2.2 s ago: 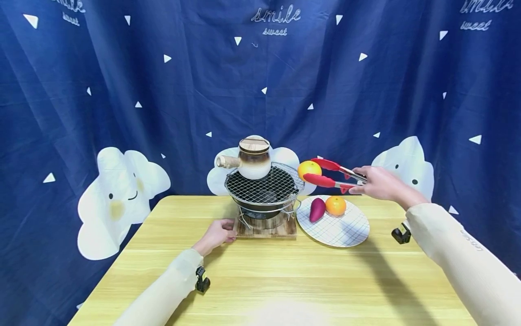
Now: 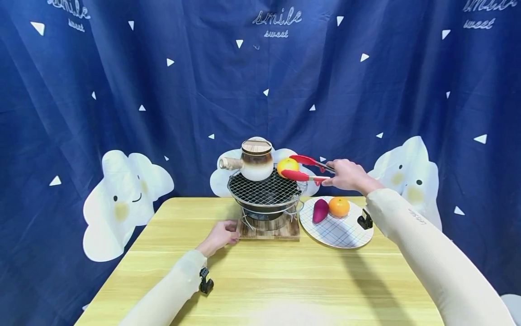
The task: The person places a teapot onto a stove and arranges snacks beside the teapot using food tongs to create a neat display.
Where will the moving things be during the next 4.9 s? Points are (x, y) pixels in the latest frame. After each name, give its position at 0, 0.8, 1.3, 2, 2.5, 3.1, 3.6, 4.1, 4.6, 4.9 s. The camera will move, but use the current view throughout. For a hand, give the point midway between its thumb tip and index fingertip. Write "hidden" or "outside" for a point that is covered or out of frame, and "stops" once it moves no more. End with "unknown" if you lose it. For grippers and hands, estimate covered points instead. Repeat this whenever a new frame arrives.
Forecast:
red-tipped metal food tongs: (315, 171) (313, 172) (314, 171) (331, 178) (344, 185) (356, 194) (362, 201) (367, 206) (367, 209) (367, 211)
right hand: (324, 175) (322, 176) (322, 179) (342, 183) (355, 195) (364, 202) (370, 210) (375, 215) (376, 221) (376, 222)

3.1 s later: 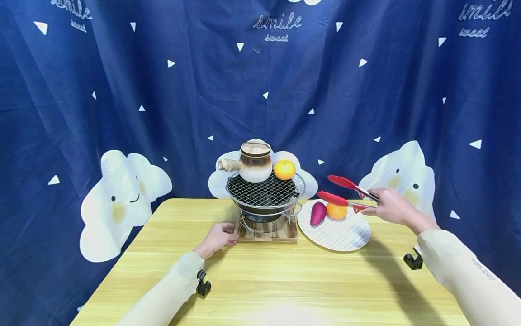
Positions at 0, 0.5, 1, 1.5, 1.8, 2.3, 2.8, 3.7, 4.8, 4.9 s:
red-tipped metal food tongs: (354, 197) (360, 204) (364, 209) (365, 212) (364, 214) (363, 214) (362, 216) (362, 217) (364, 210) (364, 209)
right hand: (362, 205) (368, 213) (372, 218) (373, 224) (373, 225) (373, 225) (373, 226) (373, 227) (374, 219) (374, 218)

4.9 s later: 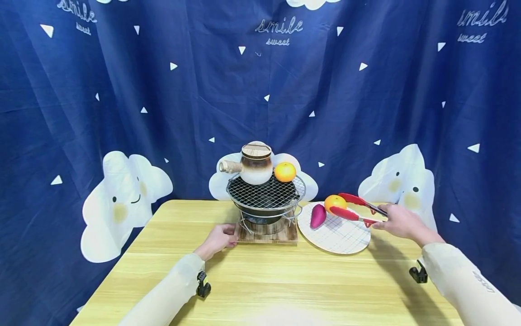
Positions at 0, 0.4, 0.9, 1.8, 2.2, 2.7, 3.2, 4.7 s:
red-tipped metal food tongs: (364, 211) (362, 208) (360, 203) (353, 192) (348, 188) (340, 186) (332, 186) (320, 186)
orange: (335, 205) (331, 202) (329, 195) (321, 185) (316, 182) (307, 181) (300, 182) (288, 184)
right hand: (374, 220) (373, 215) (370, 210) (365, 199) (360, 197) (351, 193) (344, 190) (331, 189)

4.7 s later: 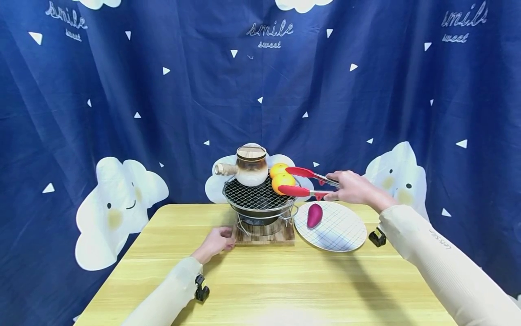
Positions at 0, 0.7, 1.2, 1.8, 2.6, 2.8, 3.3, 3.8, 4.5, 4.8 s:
red-tipped metal food tongs: (315, 185) (326, 189) (338, 194) (343, 202) (346, 211) (346, 212) (343, 218) (341, 220) (336, 219) (335, 219)
right hand: (326, 188) (337, 194) (348, 202) (353, 209) (354, 221) (354, 225) (352, 232) (352, 234) (345, 233) (345, 232)

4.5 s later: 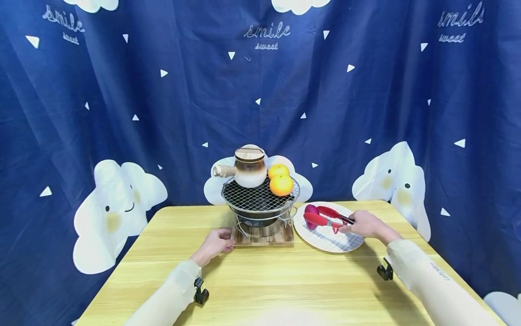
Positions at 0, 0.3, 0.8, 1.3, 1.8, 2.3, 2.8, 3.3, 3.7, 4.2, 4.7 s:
red-tipped metal food tongs: (335, 219) (334, 219) (334, 219) (333, 218) (337, 216) (342, 212) (345, 207) (347, 203) (346, 199) (346, 192) (341, 187)
purple sweet potato: (311, 216) (311, 217) (311, 218) (310, 217) (313, 215) (316, 211) (318, 207) (318, 203) (317, 201) (315, 194) (311, 188)
right hand: (344, 233) (344, 232) (344, 232) (344, 232) (348, 228) (354, 224) (359, 220) (360, 215) (358, 212) (356, 203) (352, 198)

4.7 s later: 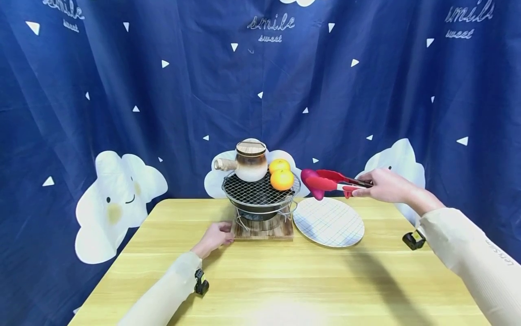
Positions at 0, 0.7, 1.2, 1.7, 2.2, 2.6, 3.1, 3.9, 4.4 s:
red-tipped metal food tongs: (343, 184) (335, 178) (323, 174) (309, 175) (297, 176) (288, 178) (281, 178) (275, 175) (275, 176)
purple sweet potato: (313, 184) (302, 179) (290, 177) (277, 180) (267, 183) (259, 187) (254, 188) stops
right hand: (353, 194) (345, 185) (334, 182) (320, 180) (307, 180) (298, 182) (291, 183) (286, 180) (286, 181)

